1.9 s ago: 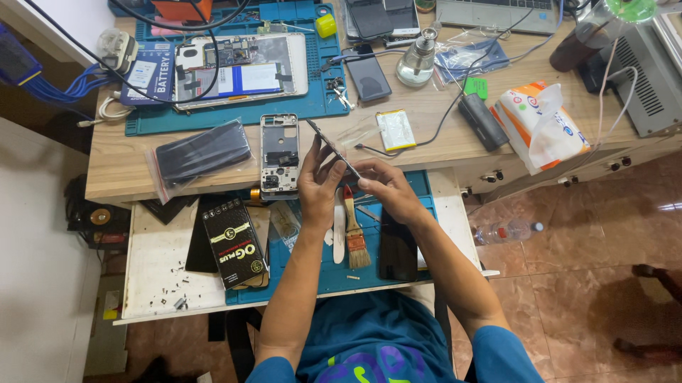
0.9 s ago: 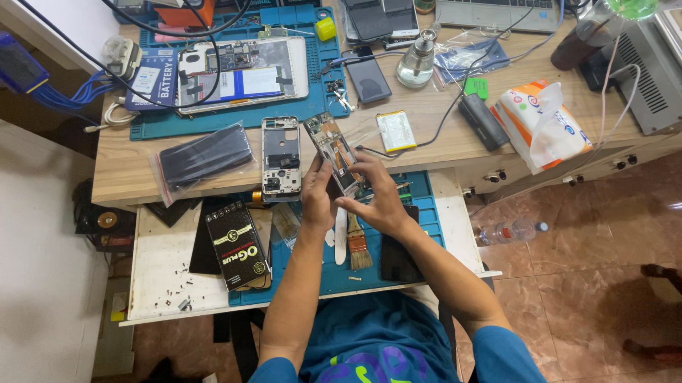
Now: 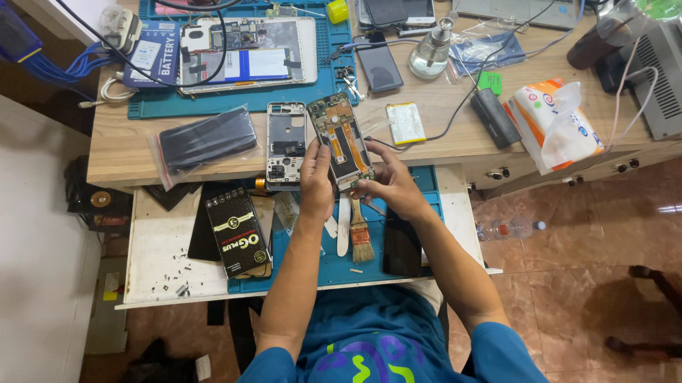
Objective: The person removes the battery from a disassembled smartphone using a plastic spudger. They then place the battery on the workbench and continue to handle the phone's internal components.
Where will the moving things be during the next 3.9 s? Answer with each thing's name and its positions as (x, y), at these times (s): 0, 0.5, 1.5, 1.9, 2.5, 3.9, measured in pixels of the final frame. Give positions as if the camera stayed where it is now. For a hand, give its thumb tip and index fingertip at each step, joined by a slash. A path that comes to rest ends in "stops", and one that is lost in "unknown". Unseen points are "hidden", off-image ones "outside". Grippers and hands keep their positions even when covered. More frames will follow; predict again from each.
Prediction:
disassembled smartphone with orange flex cables: (340, 141) (345, 141) (381, 168) (387, 170) (388, 171) (378, 176)
left hand: (326, 152)/(332, 136) (338, 160)/(333, 138) (370, 168)/(382, 155) (373, 170)/(385, 158) (377, 172)/(388, 160) (371, 167)/(377, 165)
right hand: (360, 191)/(363, 150) (362, 193)/(366, 146) (393, 159)/(418, 124) (391, 166)/(407, 127) (392, 164)/(404, 130) (380, 172)/(389, 137)

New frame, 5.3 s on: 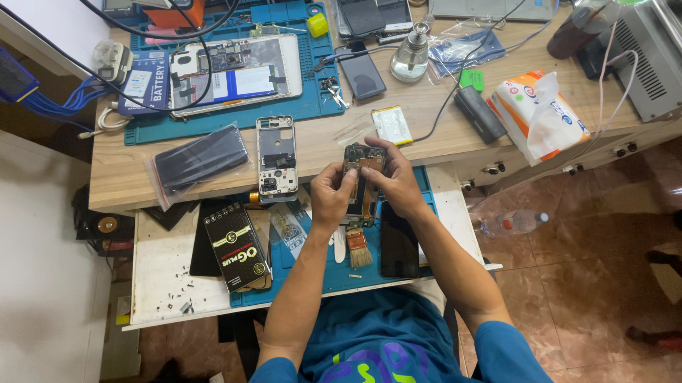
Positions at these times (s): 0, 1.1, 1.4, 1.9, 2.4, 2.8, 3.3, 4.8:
disassembled smartphone with orange flex cables: (363, 182) (367, 181) (346, 163) (332, 164) (318, 164) (319, 163) (318, 164) (331, 168)
white phone battery with yellow edges: (391, 126) (391, 126) (391, 126) (391, 126) (390, 126) (388, 123) (394, 102) (417, 133)
left hand: (355, 175)/(359, 173) (356, 174)/(363, 167) (333, 166)/(334, 159) (327, 166)/(325, 148) (290, 162)/(321, 145) (292, 163)/(323, 146) (287, 163)/(322, 145) (312, 166)/(326, 148)
right hand: (362, 178)/(368, 144) (366, 170)/(376, 132) (365, 171)/(369, 143) (355, 180)/(353, 155) (399, 134)/(410, 123) (379, 139)/(411, 105) (397, 116)/(409, 97) (444, 128)/(411, 120)

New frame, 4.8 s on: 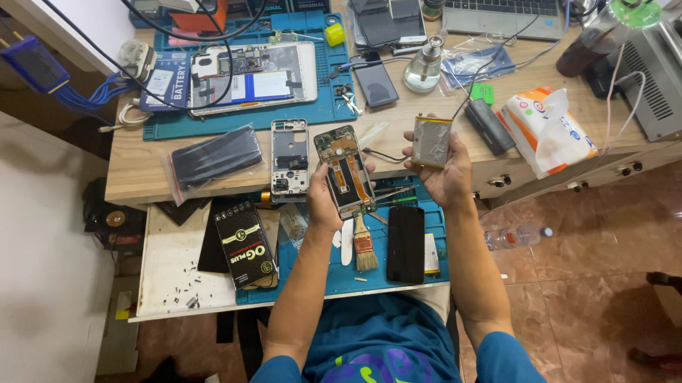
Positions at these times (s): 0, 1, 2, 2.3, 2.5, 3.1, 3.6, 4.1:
white phone battery with yellow edges: (432, 141) (425, 151) (411, 161) (382, 170) (374, 176) stops
left hand: (326, 169)/(341, 152) (348, 174)/(357, 161) (357, 177)/(346, 152) (362, 175)/(325, 140) (358, 175)/(368, 173) (356, 173)/(366, 178) stops
right hand: (457, 138)/(425, 129) (442, 149)/(424, 144) (404, 173)/(412, 138) (392, 178)/(393, 155) (384, 185)/(386, 161) stops

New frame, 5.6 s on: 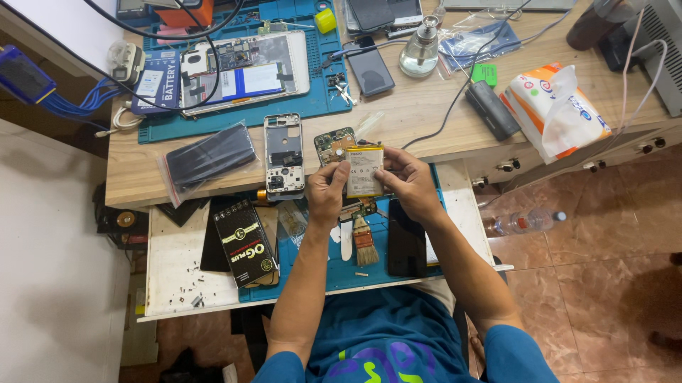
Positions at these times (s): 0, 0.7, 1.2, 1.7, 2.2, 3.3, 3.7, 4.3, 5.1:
left hand: (348, 168)/(359, 175) (348, 168)/(358, 173) (348, 167)/(358, 174) (349, 167)/(359, 175) (363, 170)/(358, 179) (350, 174)/(352, 179) (351, 174)/(353, 179) (351, 174)/(354, 180) (357, 169)/(359, 173)

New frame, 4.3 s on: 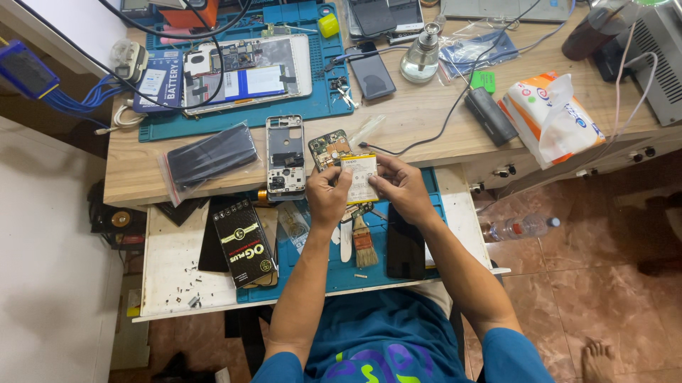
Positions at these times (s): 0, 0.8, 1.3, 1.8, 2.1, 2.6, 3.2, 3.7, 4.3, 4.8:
disassembled smartphone with orange flex cables: (338, 172) (348, 172) (347, 181) (347, 176) (350, 174) (343, 174) (339, 174) (339, 173) (370, 171) (349, 179)
white phone battery with yellow edges: (359, 179) (369, 168) (399, 172) outside outside outside outside outside (471, 121) (547, 83)
black OG Plus box: hidden hidden outside outside outside outside outside outside (437, 129) (367, 168)
left hand: (352, 176)/(355, 182) (359, 171)/(361, 175) (350, 172)/(353, 163) (347, 168)/(353, 161) (347, 166)/(354, 161) (339, 169)/(344, 164) (333, 176)/(337, 167) (334, 169)/(339, 162) (357, 186)/(368, 165) (350, 177)/(350, 177)
right hand: (370, 185)/(370, 159) (371, 184)/(379, 146) (399, 169)/(403, 148) outside outside outside outside outside (490, 124)/(488, 127) (575, 88)/(567, 87)

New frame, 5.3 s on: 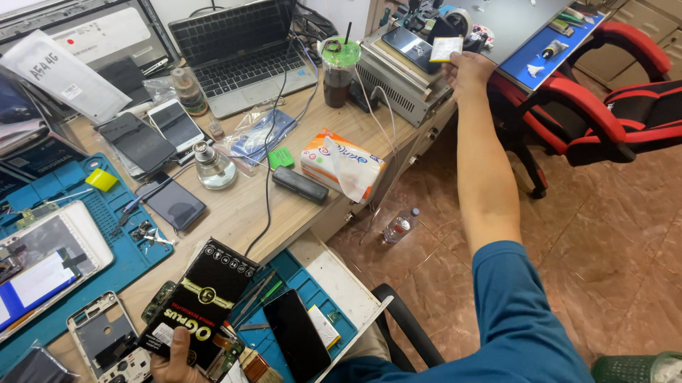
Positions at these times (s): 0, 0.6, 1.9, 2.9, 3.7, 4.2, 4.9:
disassembled smartphone with orange flex cables: (192, 332) (187, 331) (156, 360) (160, 353) (187, 339) (148, 354) (193, 347)
white phone battery with yellow edges: (447, 49) (433, 55) hidden hidden hidden hidden hidden
black OG Plus box: (199, 302) (195, 303) (209, 284) (237, 235) (213, 258) stops
left hand: (180, 332)/(168, 323) (177, 333)/(175, 332) (140, 367)/(141, 329) (125, 370)/(120, 330) (139, 358)/(150, 316) (116, 373)/(142, 323) (177, 348)/(202, 318)
right hand: (451, 59)/(458, 57) (447, 63)/(441, 76) (245, 281)/(240, 268) (259, 257)/(270, 228) (190, 340)/(181, 316) (185, 368)/(172, 341) (197, 355)/(184, 345)

